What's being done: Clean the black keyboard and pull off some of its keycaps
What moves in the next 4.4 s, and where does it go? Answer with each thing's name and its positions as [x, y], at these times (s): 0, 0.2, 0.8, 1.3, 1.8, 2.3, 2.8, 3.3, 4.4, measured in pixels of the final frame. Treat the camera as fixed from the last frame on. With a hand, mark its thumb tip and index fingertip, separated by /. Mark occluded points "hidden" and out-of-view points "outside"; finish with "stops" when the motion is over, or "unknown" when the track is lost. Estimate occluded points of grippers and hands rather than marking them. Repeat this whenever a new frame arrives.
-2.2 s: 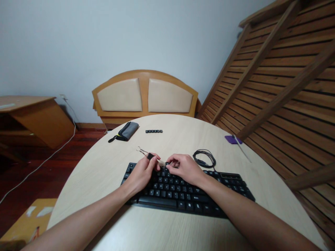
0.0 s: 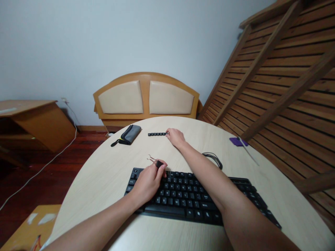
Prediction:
black keycap: hidden hidden hidden hidden hidden [177, 153] [173, 134] [170, 133] [170, 134]
right hand: [165, 136]/[167, 133] [168, 136]/[167, 131] [180, 181]/[174, 170] [172, 181]/[169, 174] [172, 178]/[170, 175] [177, 154]/[175, 152] [171, 137]/[173, 133] [170, 135]/[170, 133] [175, 148]/[174, 144]

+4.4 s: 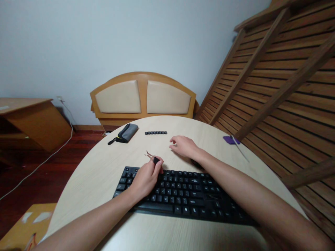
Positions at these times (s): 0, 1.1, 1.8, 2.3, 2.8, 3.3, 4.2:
wire keycap puller with black handle: [155, 160] [163, 166] [156, 161] [158, 162] stops
black keycap: hidden hidden [174, 168] [175, 140] [170, 132] stops
left hand: [161, 161]/[163, 167] [169, 168]/[169, 173] [163, 160]/[165, 165] [164, 162]/[165, 168] [163, 162]/[165, 169] [164, 162]/[165, 168] [164, 163]/[167, 166]
right hand: [170, 145]/[170, 142] [173, 174]/[171, 172] [175, 171]/[172, 169] [176, 141]/[175, 140] [170, 134]/[171, 131] unknown

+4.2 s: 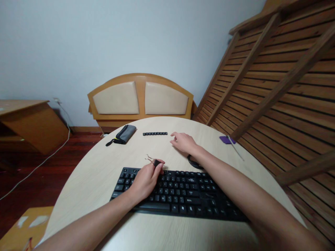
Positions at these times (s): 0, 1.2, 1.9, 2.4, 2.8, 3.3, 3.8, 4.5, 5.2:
wire keycap puller with black handle: [157, 163] [185, 156] [184, 158] [185, 157] [183, 159] [185, 159] [186, 158] [186, 156] [182, 160]
left hand: [162, 163]/[165, 166] [178, 174]/[177, 174] [178, 174]/[177, 174] [177, 175]/[176, 173] [176, 174]/[176, 173] [176, 175]/[177, 173] [176, 174]/[176, 173] [176, 174]/[175, 172] [177, 174]/[174, 170]
right hand: [172, 141]/[171, 136] [180, 157]/[184, 154] [180, 161]/[181, 157] [179, 160]/[180, 154] [177, 164]/[175, 161] [179, 161]/[177, 163] [179, 161]/[179, 161] [178, 160]/[178, 156] [177, 166]/[174, 163]

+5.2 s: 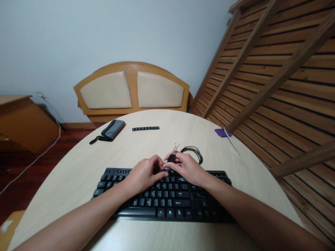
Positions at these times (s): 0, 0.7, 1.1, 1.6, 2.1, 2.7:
wire keycap puller with black handle: [172, 158] [173, 156] [176, 154] [181, 148] [179, 150] [179, 152]
black keycap: hidden hidden [168, 168] [167, 169] [159, 166] [164, 130]
left hand: [167, 173]/[164, 168] [169, 174]/[170, 174] [169, 174]/[170, 169] [167, 171]/[169, 169] [157, 168]/[160, 168] [164, 131]/[164, 130]
right hand: [165, 165]/[163, 161] [165, 163]/[165, 164] [169, 159]/[169, 156] [173, 152]/[176, 148] [172, 154]/[174, 149] [172, 156]/[174, 151]

